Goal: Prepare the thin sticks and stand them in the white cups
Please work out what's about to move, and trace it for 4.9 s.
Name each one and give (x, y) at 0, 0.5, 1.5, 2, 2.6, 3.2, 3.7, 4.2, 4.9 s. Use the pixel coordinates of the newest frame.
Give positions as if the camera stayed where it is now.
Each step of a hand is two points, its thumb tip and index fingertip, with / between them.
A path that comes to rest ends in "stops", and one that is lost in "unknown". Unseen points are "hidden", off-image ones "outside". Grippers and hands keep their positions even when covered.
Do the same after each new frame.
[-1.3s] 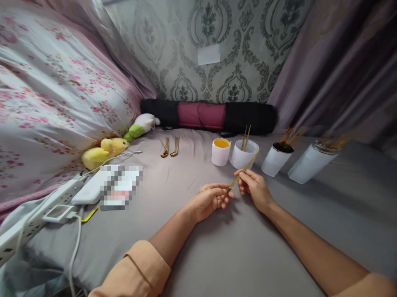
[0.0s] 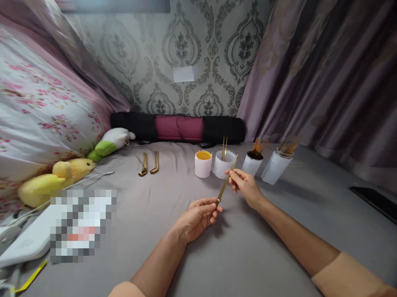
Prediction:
thin gold stick-like spoon: (227, 179) (228, 179) (229, 175) (245, 152) (247, 137) (239, 143) (235, 146) (232, 149) (231, 149)
left hand: (218, 206)/(220, 200) (218, 206)/(219, 201) (210, 197)/(212, 196) (206, 194)/(210, 194) stops
right hand: (231, 172)/(226, 173) (239, 156)/(234, 160) (243, 149)/(243, 156) (266, 132)/(263, 136) (269, 113)/(263, 119) (248, 118)/(246, 124) (238, 128)/(237, 132) (233, 135)/(232, 138) (231, 137)/(230, 141)

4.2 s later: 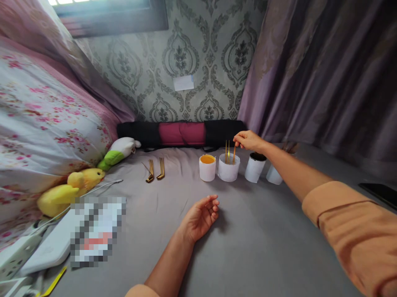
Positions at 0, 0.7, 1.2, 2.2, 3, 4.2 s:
right hand: (235, 138)/(234, 142) (233, 140)/(232, 144) (232, 141)/(231, 145) (230, 145)/(229, 148) (236, 140)/(234, 142) (270, 134)/(267, 143)

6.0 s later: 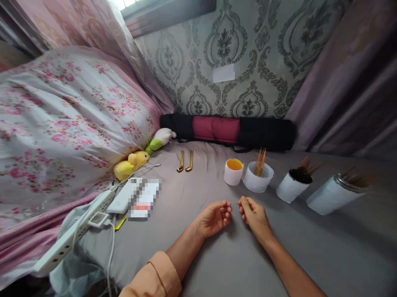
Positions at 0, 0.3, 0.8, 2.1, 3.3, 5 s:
left hand: (227, 203)/(229, 205) (225, 197)/(227, 199) (214, 181)/(215, 181) (194, 167)/(194, 169) (191, 169)/(192, 166) (190, 169)/(191, 167)

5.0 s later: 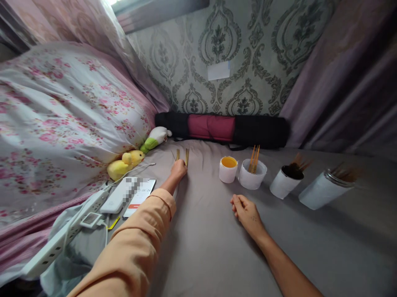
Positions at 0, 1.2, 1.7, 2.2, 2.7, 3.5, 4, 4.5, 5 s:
thin gold stick-like spoon: hidden (188, 157) (190, 159) (194, 163) (200, 170) (205, 174) (207, 170) (218, 168) (232, 172)
left hand: (185, 167)/(187, 165) (188, 161)/(187, 161) (192, 164)/(191, 164) (200, 171)/(200, 168) (209, 180)/(209, 177) (215, 187)/(217, 184) (216, 190)/(219, 186) (217, 194)/(222, 188) (218, 196)/(223, 189)
right hand: (234, 196)/(231, 204) (234, 196)/(231, 204) (233, 196)/(231, 204) (234, 196)/(231, 204) (234, 196)/(231, 204) (233, 196)/(231, 204) (231, 197)/(228, 198) (232, 199)/(229, 194) (235, 197)/(232, 190)

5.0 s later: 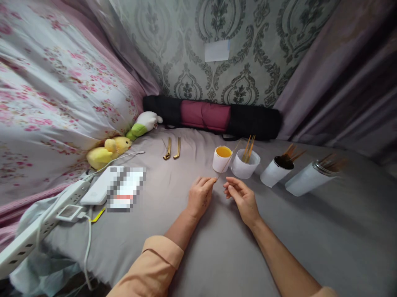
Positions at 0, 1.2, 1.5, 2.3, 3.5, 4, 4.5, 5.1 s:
thin gold stick-like spoon: (228, 162) (237, 181) (240, 179) (237, 182) (240, 180) stops
left hand: (212, 186)/(218, 178) (214, 188)/(220, 184) (213, 186)/(217, 181) (222, 189)/(225, 192) (223, 194)/(226, 194) stops
right hand: (230, 186)/(227, 179) (234, 183)/(230, 179) (235, 182)/(231, 180) (237, 182)/(233, 181) (251, 173)/(243, 173) (263, 165)/(253, 165) (265, 164)/(256, 165) (265, 164)/(257, 167)

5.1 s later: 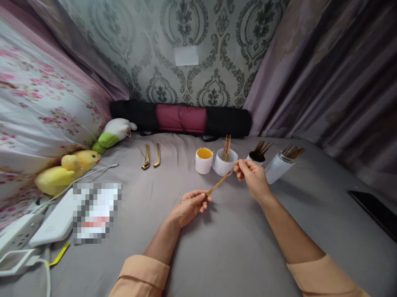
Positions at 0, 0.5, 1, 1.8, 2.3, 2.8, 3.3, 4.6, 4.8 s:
thin gold stick-like spoon: (222, 179) (231, 169) (250, 146) (242, 143) (231, 146) (228, 149) stops
left hand: (206, 195)/(210, 194) (203, 192)/(207, 190) (200, 190)/(204, 187) stops
right hand: (241, 160)/(235, 164) (256, 147)/(251, 151) (280, 126)/(274, 130) (259, 121)/(253, 126) (238, 129)/(235, 133) (229, 133)/(225, 137) (226, 135)/(223, 139) (227, 136)/(225, 135) (228, 136)/(226, 134)

